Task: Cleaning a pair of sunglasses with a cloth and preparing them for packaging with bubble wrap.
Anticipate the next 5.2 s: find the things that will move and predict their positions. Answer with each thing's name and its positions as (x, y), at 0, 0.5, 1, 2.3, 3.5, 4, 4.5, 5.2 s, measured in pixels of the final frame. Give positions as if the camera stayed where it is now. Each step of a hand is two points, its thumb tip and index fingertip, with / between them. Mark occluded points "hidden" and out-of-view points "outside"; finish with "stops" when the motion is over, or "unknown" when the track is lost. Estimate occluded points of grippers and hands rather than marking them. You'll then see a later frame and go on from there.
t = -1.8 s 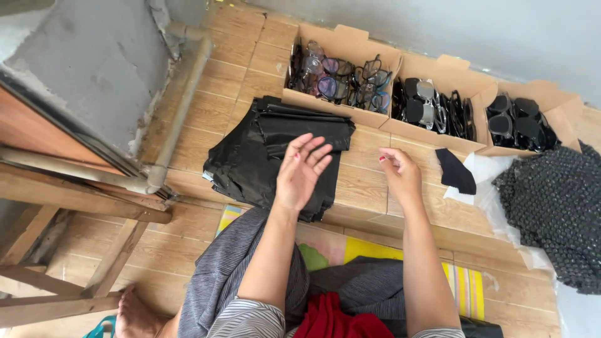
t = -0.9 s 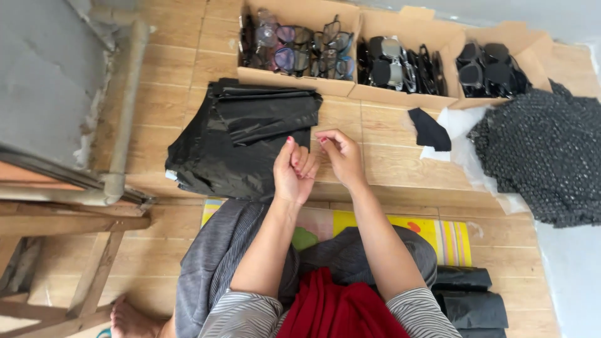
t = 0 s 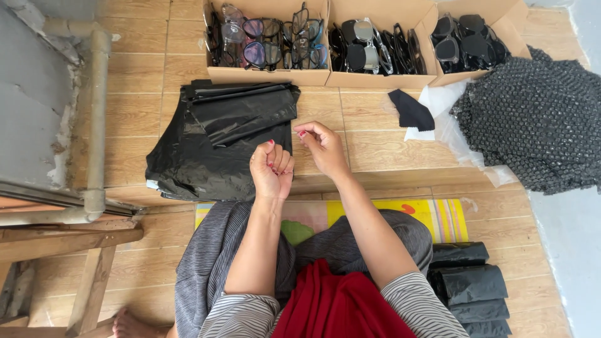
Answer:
black bubble wrap sheet: hidden hidden hidden hidden (481, 105) (335, 113) (285, 112) (285, 99)
left hand: (273, 142)/(267, 168) (277, 144)/(269, 168) (278, 146)/(268, 168) (296, 139)/(310, 144) (414, 105)/(431, 115) (329, 138)/(314, 105) (278, 135)/(268, 115) (268, 137)/(260, 127)
right hand: (302, 134)/(295, 129) (300, 133)/(294, 129) (299, 133)/(293, 129) (334, 126)/(329, 121) (447, 164)/(444, 164) (355, 173)/(351, 160) (330, 133)/(335, 115) (333, 135)/(338, 115)

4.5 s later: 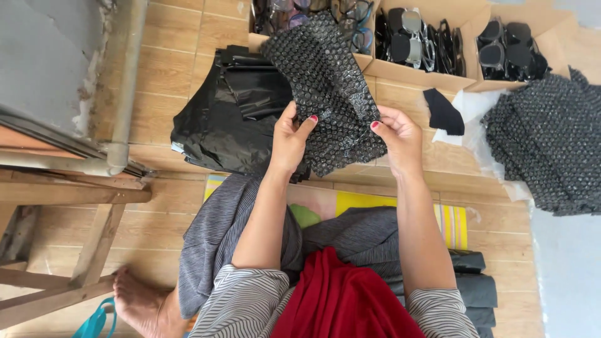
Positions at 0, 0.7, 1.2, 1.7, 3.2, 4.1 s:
black bubble wrap sheet: (327, 94) (330, 80) (338, 89) (348, 92) (353, 84) (351, 93)
small black cleaning cloth: (443, 113) (443, 113) (443, 113) (443, 113) (443, 113) (434, 102)
left hand: (316, 116)/(309, 95) (305, 117)/(299, 105) (315, 121)/(305, 131) (318, 114)/(308, 128) (364, 135)/(359, 113) (366, 156)/(350, 127)
right hand: (370, 123)/(378, 105) (373, 126)/(381, 105) (370, 98)/(373, 94) (374, 97)/(378, 93) (382, 97)/(385, 96) (448, 110)/(450, 112)

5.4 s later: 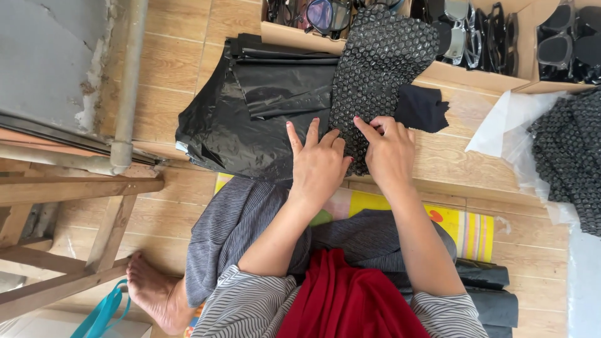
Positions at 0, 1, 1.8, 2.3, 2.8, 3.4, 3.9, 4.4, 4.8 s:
black bubble wrap sheet: (374, 86) (374, 85) (374, 88) (375, 89) (377, 85) (372, 77) (384, 72) (380, 84) (372, 80)
small black cleaning cloth: (422, 108) (422, 108) (422, 108) (422, 106) (437, 90) (404, 107) (439, 131) (454, 121) (407, 93)
left hand: (348, 160)/(339, 143) (347, 150)/(342, 134) (354, 145)/(345, 129) (362, 145)/(356, 121) (386, 132)/(378, 117) (381, 139)/(374, 117) (385, 133)/(389, 105) (378, 130)/(375, 111) (375, 126)/(370, 122)
right hand: (373, 134)/(358, 124) (373, 147)/(360, 130) (375, 150)/(369, 131) (416, 122)/(413, 110) (433, 102)/(436, 99) (384, 128)/(387, 129) (464, 118)/(466, 127) (475, 112)/(470, 113) (386, 112)/(388, 109)

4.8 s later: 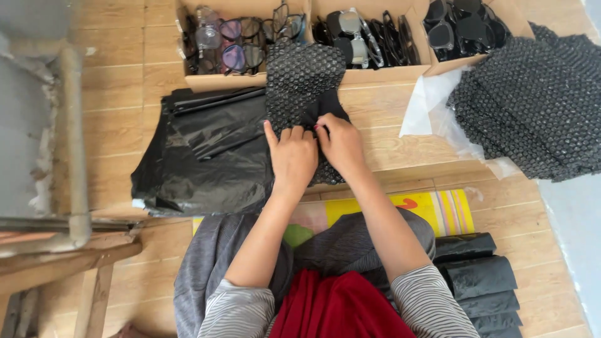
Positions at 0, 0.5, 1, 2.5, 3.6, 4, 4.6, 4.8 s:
small black cleaning cloth: (327, 109) (337, 106) (343, 119) hidden (301, 217) (282, 197) (294, 211) (286, 201)
black sunglasses: hidden hidden hidden (396, 41) (308, 171) (315, 228) (296, 237) (300, 234)
left hand: (312, 144)/(307, 141) (310, 141)/(307, 141) (319, 147)/(313, 151) (388, 8)/(398, 16) (287, 169)/(314, 146) (312, 184)/(323, 179) (309, 205)/(316, 214) (305, 196)/(314, 201)
right hand: (318, 129)/(319, 126) (324, 127)/(323, 126) (327, 147)/(330, 146) (409, 45)/(397, 41) (301, 261)/(303, 205) (296, 245)/(302, 174) (310, 209)/(311, 171) (300, 223)/(308, 177)

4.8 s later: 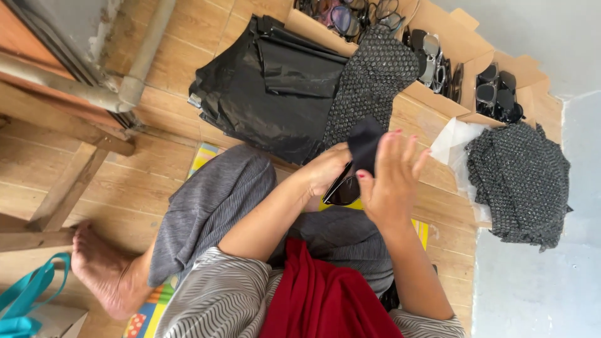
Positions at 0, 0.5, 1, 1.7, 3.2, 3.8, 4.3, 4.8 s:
small black cleaning cloth: (364, 146) (342, 151) (327, 162) (348, 160) (354, 143) (353, 153) (346, 154) (367, 152)
black sunglasses: (344, 185) (360, 122) (343, 116) (378, 136) (390, 129) (402, 135) (400, 126) (412, 137)
left hand: (368, 152)/(370, 161) (340, 114)/(358, 109) (327, 108)/(354, 96) (359, 127)/(380, 108) (325, 113)/(367, 121) (327, 118)/(381, 125) (318, 117)/(376, 117) (350, 136)/(371, 131)
right hand: (359, 172)/(387, 135) (319, 202)/(333, 154) (320, 219)/(329, 173) (341, 212)/(353, 158) (336, 186)/(346, 147) (335, 196)/(339, 160) (328, 201)/(338, 160) (339, 200)/(358, 155)

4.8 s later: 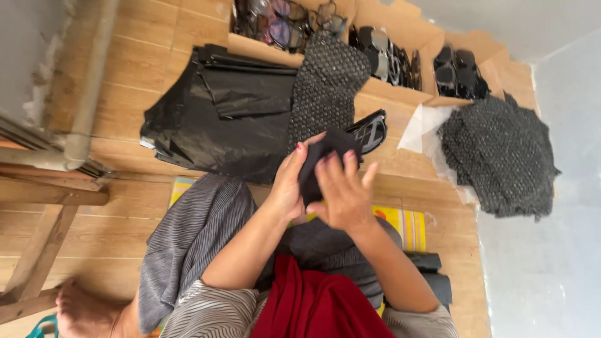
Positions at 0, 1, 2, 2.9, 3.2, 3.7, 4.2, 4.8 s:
small black cleaning cloth: (326, 158) (342, 143) (374, 136) (359, 209) (410, 182) (303, 209) (363, 134) (386, 119)
black sunglasses: (364, 135) (343, 141) (336, 159) (330, 150) (343, 163) (336, 150) (343, 153) (354, 135)
left hand: (302, 147)/(326, 136) (296, 137)/(325, 137) (322, 149)/(339, 141) (319, 145)/(336, 138) (335, 154)/(352, 159) (313, 142)/(338, 160) (338, 149)/(351, 152) (349, 131)/(362, 130)
right hand: (307, 211)/(318, 162) (333, 180)/(338, 138) (367, 161)/(404, 123) (377, 201)/(362, 188) (411, 197)/(428, 163) (302, 243)/(294, 201) (371, 138)/(364, 116) (380, 123)/(384, 113)

